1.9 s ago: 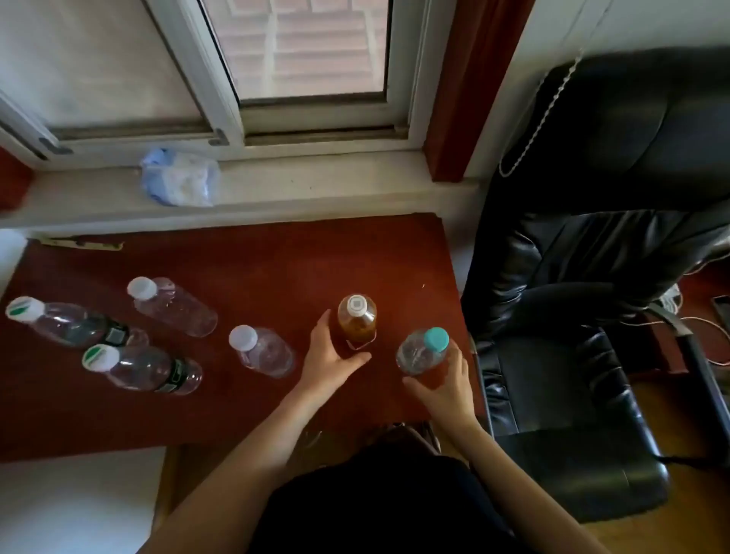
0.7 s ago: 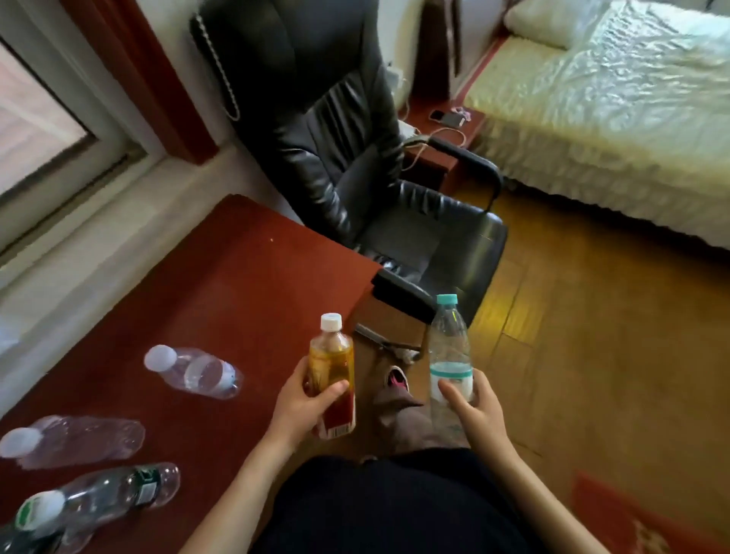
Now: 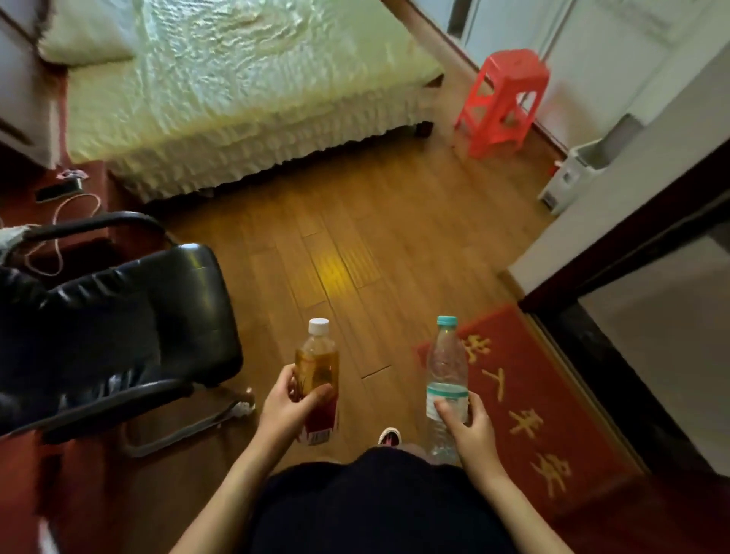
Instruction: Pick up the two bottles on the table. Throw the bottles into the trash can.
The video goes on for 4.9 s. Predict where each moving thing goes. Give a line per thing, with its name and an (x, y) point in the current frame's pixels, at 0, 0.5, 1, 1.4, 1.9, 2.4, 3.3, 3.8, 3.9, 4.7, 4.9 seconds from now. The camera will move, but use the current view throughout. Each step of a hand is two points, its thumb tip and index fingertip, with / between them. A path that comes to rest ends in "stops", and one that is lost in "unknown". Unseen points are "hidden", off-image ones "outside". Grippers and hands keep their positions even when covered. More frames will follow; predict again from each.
amber tea bottle with white cap: (317, 383) (348, 242) (403, 108) (445, 68) (469, 29) outside (632, 35) (614, 138) (607, 152) (586, 183) (584, 185)
clear bottle with teal cap: (447, 388) (469, 248) (497, 155) (531, 102) (548, 33) (594, 31) (686, 57) (625, 158) (618, 166) (611, 166) (609, 168)
left hand: (332, 387)/(317, 371) (360, 240)/(351, 232) (411, 104)/(404, 101) (456, 64)/(450, 61) (480, 20)/(473, 21) outside (640, 28)/(640, 27) (618, 131)/(622, 132) (611, 146)/(613, 147) (585, 180)/(586, 179) (585, 183)/(585, 182)
right hand: (434, 401)/(442, 394) (460, 255)/(465, 253) (487, 159)/(493, 163) (522, 102)/(526, 109) (541, 36)/(547, 37) (584, 30)/(589, 39) (678, 49)/(674, 65) (619, 152)/(618, 160) (612, 159)/(610, 169) (611, 160)/(602, 169) (605, 165)/(602, 169)

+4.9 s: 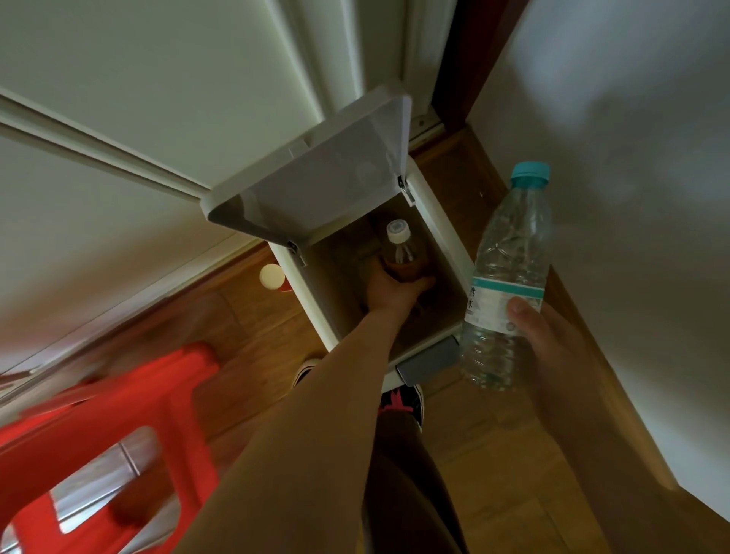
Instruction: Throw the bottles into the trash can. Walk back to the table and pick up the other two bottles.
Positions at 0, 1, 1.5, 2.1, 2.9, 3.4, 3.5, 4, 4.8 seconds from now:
amber tea bottle with white cap: (403, 252) (355, 303) (355, 303) (355, 303) (355, 303) hidden hidden hidden hidden
clear bottle with teal cap: (506, 280) (411, 259) (386, 250) (379, 350) (379, 350) hidden hidden hidden hidden
left hand: (436, 281)/(397, 255) (309, 291)/(290, 267) (309, 293)/(290, 267) unknown
right hand: (518, 315)/(494, 302) (382, 310)/(403, 265) (377, 287)/(401, 253) unknown

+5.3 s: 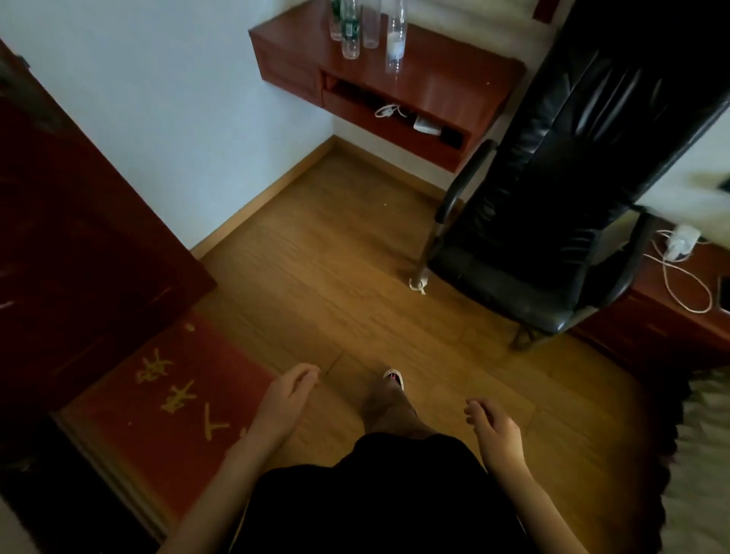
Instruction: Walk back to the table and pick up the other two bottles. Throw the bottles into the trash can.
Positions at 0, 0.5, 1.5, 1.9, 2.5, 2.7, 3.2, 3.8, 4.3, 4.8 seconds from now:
clear bottle with green label: (350, 25) (350, 25) (350, 25) (350, 25) (352, 25) (358, 3) (357, 27) (402, 68) (415, 167) (500, 300)
clear bottle with white and blue label: (396, 37) (396, 37) (396, 37) (396, 37) (400, 31) (406, 9) (397, 46) (376, 134) (339, 230) (374, 376)
left hand: (313, 373)/(323, 375) (307, 237)/(318, 235) (353, 61)/(360, 61) (358, 28)/(345, 30) (361, 22)/(353, 18) outside (357, 16)/(360, 27) (398, 44)/(404, 78) (412, 155)/(413, 173) (499, 296)/(495, 301)
right hand: (471, 403)/(463, 406) (428, 193)/(422, 199) (420, 73)/(416, 79) (399, 30)/(412, 22) (387, 29)/(398, 27) (391, 6)/(404, 5) (387, 34)/(395, 46) (377, 122)/(375, 133) (346, 220)/(344, 228) (384, 370)/(380, 373)

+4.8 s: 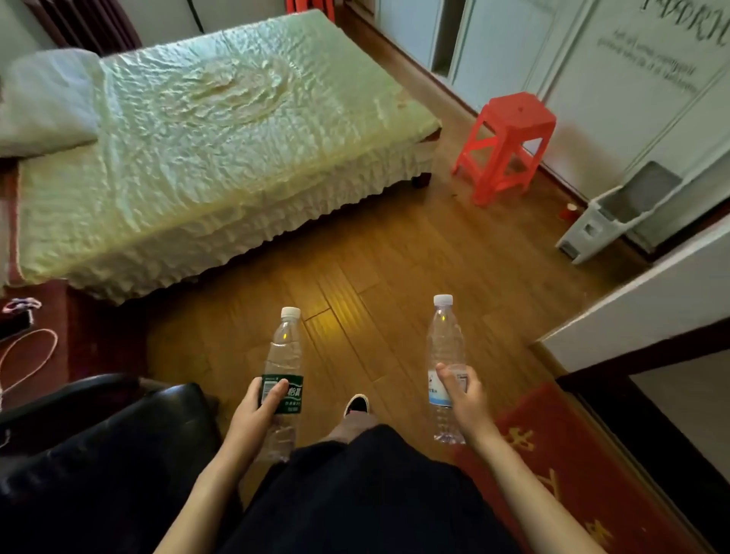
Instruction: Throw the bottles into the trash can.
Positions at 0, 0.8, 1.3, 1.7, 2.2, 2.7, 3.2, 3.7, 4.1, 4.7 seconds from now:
clear bottle with green label: (282, 384) (446, 174) (468, 118) (541, 52) (614, 77) (657, 85) (620, 183) (611, 216) (604, 217) (603, 231)
clear bottle with white and blue label: (447, 369) (545, 220) (572, 136) (614, 108) (678, 125) outside (669, 197) (647, 216) stops
left hand: (287, 382)/(288, 384) (454, 166)/(453, 165) (480, 105)/(474, 114) (555, 38)/(549, 44) (627, 64)/(625, 67) (677, 70)/(669, 76) (636, 172)/(628, 177) (627, 206)/(615, 211) (626, 206)/(609, 211) (622, 220)/(604, 221)
right hand: (439, 367)/(440, 369) (540, 213)/(537, 224) (569, 130)/(568, 139) (613, 96)/(608, 117) (680, 117)/(676, 130) outside (670, 190)/(662, 201) (646, 216)/(647, 213) (646, 215)/(647, 214) (648, 213)/(642, 217)

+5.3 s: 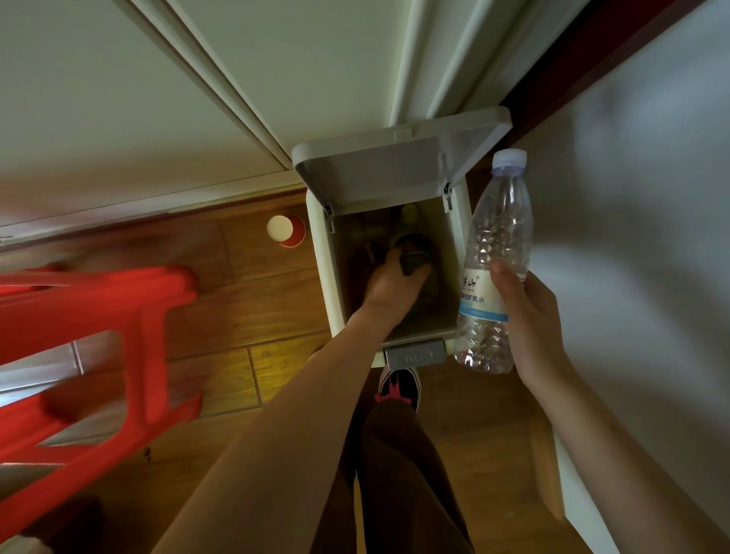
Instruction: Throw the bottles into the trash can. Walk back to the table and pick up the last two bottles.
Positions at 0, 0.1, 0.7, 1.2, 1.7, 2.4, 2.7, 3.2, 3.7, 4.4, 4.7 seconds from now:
clear bottle with green label: (413, 249) (413, 256) (370, 261) (370, 261) (370, 261) (370, 261) (370, 261) hidden hidden hidden hidden
clear bottle with white and blue label: (495, 263) (498, 263) (432, 314) (386, 277) (372, 267) hidden hidden hidden hidden hidden hidden
left hand: (426, 263)/(405, 245) (422, 258)/(405, 236) (325, 261)/(321, 250) (328, 266)/(325, 254) (328, 268)/(324, 254) (327, 270)/(323, 256) (265, 294)/(279, 273) unknown
right hand: (497, 270)/(480, 269) (492, 265)/(484, 266) (430, 307)/(429, 320) (368, 253)/(383, 267) (368, 260)/(385, 240) (370, 271)/(369, 257) (426, 291)/(428, 258) unknown

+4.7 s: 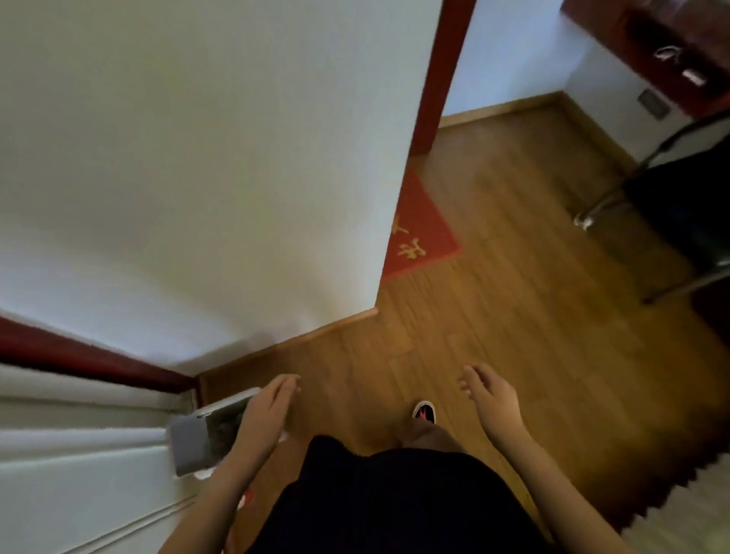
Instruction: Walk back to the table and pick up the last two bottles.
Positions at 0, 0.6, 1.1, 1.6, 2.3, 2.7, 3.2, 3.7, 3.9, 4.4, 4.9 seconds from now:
left hand: (291, 384)/(304, 385) (497, 294)/(508, 298) (510, 210)/(510, 221) (595, 102)/(602, 110) (619, 61)/(627, 64) (613, 28)/(618, 32) outside outside outside outside outside
right hand: (465, 368)/(457, 374) (635, 348)/(622, 351) (654, 232)/(644, 235) (699, 167)/(686, 171) (721, 61)/(710, 66) (696, 39)/(688, 42) (696, 20)/(689, 22) outside outside outside outside

